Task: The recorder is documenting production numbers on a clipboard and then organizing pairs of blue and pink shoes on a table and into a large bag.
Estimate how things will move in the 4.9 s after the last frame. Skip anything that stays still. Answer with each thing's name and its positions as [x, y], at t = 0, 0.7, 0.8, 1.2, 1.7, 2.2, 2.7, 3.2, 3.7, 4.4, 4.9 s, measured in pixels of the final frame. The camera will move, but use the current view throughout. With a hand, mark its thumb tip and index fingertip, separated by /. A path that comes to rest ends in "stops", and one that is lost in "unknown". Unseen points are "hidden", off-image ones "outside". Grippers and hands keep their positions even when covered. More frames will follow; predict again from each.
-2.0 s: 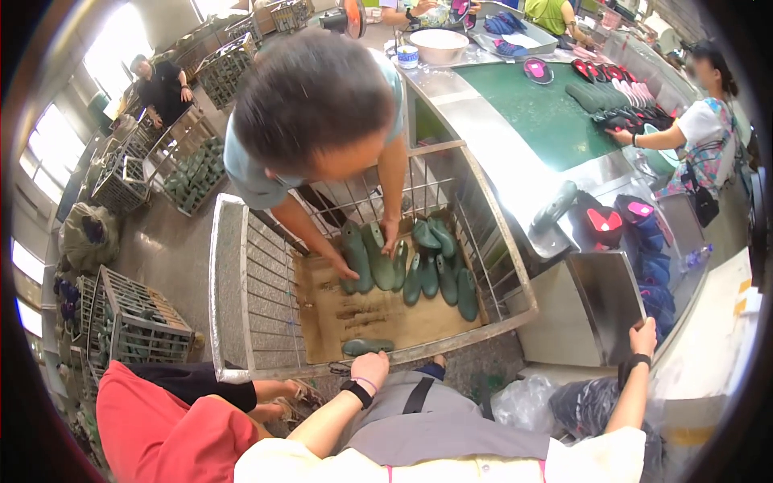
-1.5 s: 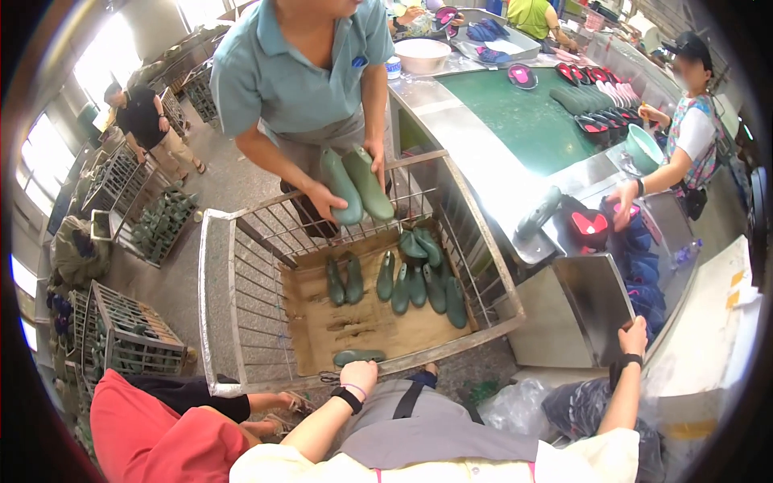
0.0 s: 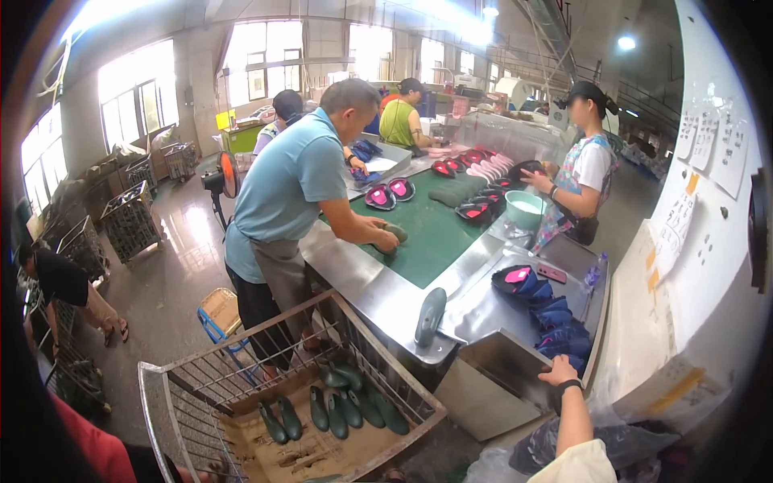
small black scissors: hidden hidden hidden [416, 468] outside outside outside outside outside outside hidden
left hand: outside outside outside [414, 469]/[428, 464] outside outside outside outside outside outside outside
right hand: [540, 378]/[554, 364] [541, 378]/[558, 358] [541, 378]/[560, 356] outside/[408, 463] outside outside outside unknown

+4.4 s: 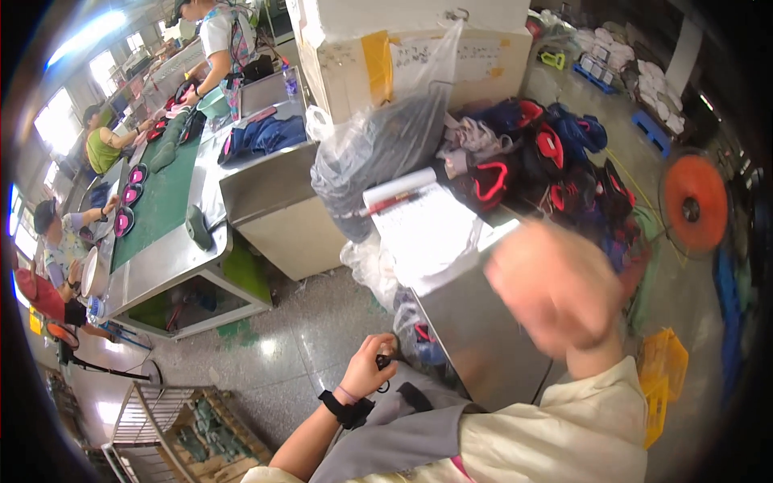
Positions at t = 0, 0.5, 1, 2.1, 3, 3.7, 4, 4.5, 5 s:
red pen: hidden [397, 211] [397, 211] [396, 221] [466, 204] [460, 222] [467, 204] [455, 207] [461, 203]
left hand: [394, 363]/[391, 338] [431, 285]/[428, 265] [427, 271]/[417, 243] [424, 272]/[416, 240] [395, 213]/[391, 210] [409, 241]/[401, 217] [417, 244]/[402, 213] [410, 256]/[403, 215] [414, 245]/[402, 214]
right hand: [518, 318]/[510, 303] [438, 212]/[434, 206] [429, 209]/[430, 203] [423, 223]/[428, 218] [447, 223]/[443, 221] [439, 230]/[438, 227] [445, 212]/[443, 216] [455, 201]/[433, 215] [474, 197]/[458, 201]

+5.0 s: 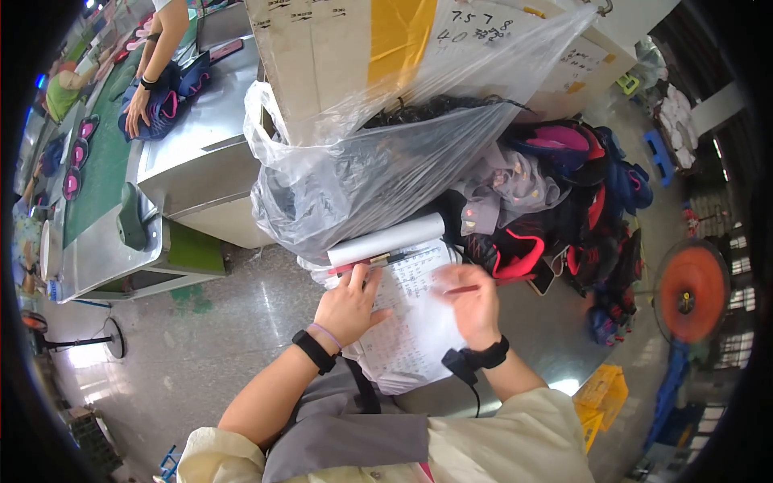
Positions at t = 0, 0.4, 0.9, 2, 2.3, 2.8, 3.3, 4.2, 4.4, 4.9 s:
red pen: [461, 290] [469, 306] [468, 322] [452, 307] [448, 299] [461, 279] [495, 281] [453, 294] [456, 290] [447, 300]
left hand: [385, 319]/[375, 270] [382, 318]/[374, 271] [382, 323]/[375, 272] [394, 325]/[375, 270] [393, 325]/[375, 270] [386, 322]/[391, 279] [376, 316]/[396, 295] stops
right hand: [480, 274]/[457, 272] [458, 295]/[423, 311] [452, 333]/[441, 349] [420, 307]/[425, 305] [416, 304]/[422, 303] [435, 276]/[433, 282] [467, 263]/[470, 258] [420, 296]/[424, 297] [421, 293]/[426, 295] [414, 302]/[422, 300]

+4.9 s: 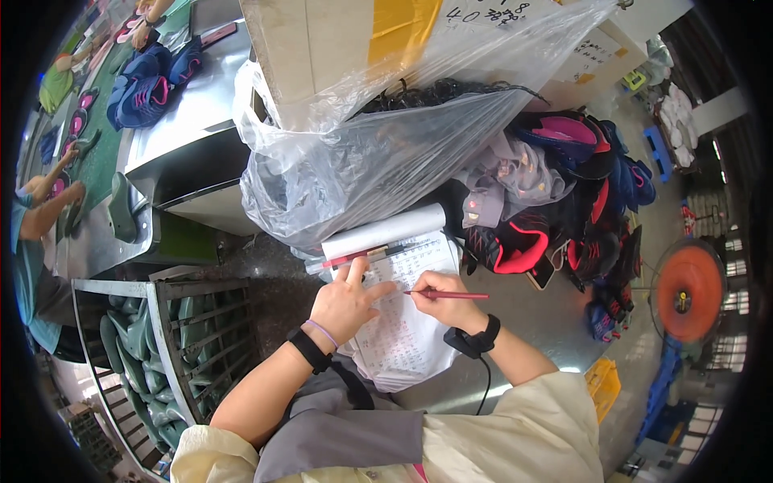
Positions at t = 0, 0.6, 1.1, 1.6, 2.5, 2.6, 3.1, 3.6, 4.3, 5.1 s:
red pen: [448, 295] [446, 292] [450, 290] [444, 293] [458, 281] [451, 289] [445, 294] stops
left hand: [374, 313]/[393, 287] [375, 313]/[381, 288] [375, 313]/[370, 293] [375, 313]/[370, 294] unknown

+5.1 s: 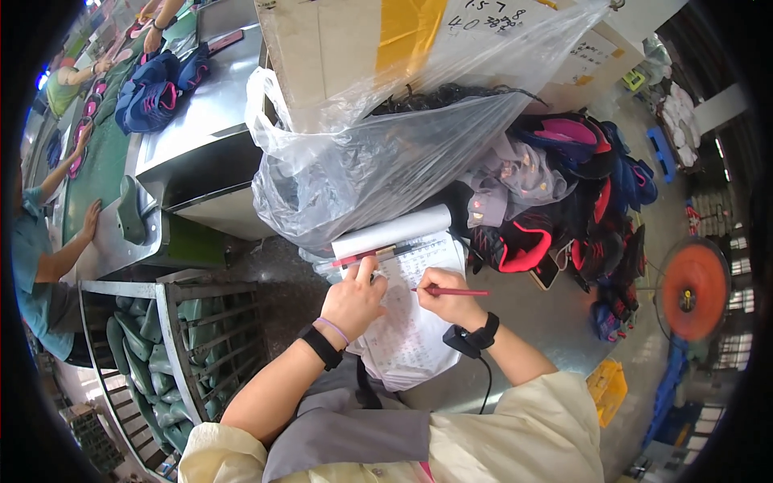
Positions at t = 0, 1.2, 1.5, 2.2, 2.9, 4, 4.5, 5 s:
red pen: [452, 291] [397, 283] [392, 262] stops
small black scissors: hidden [312, 278] [340, 281] [288, 333] [326, 431] [509, 461] [521, 422] [327, 78]
left hand: [384, 311]/[379, 293] [325, 274]/[310, 256] [349, 278]/[342, 257] [310, 328]/[309, 326] [321, 442]/[318, 429] [507, 482]/[528, 465] [519, 425]/[531, 413] [347, 103]/[310, 46]
right hand: [419, 291]/[427, 290] [427, 272]/[432, 262] [424, 284]/[427, 278] [412, 306]/[405, 283] [331, 427]/[326, 420] [522, 450]/[516, 453] [545, 464]/[530, 458] [477, 459]/[471, 449]

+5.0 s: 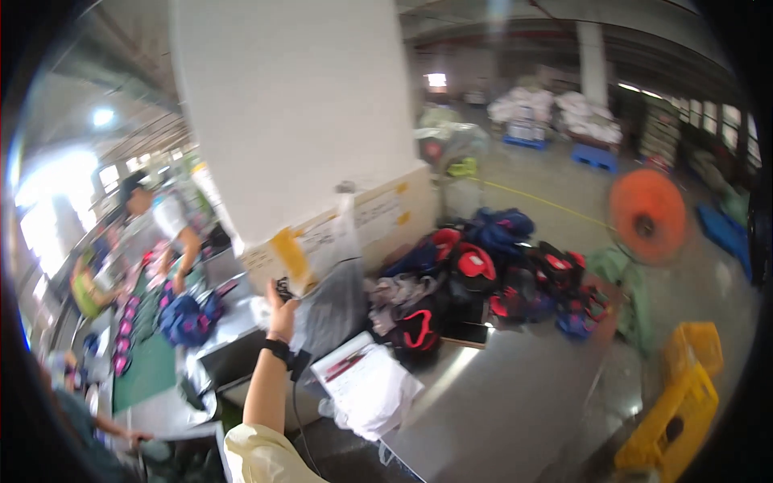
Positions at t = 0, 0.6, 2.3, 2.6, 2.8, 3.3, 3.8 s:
small black scissors: [284, 290] hidden hidden hidden hidden outside hidden
left hand: [294, 297]/[273, 279] [452, 320]/[462, 307] unknown

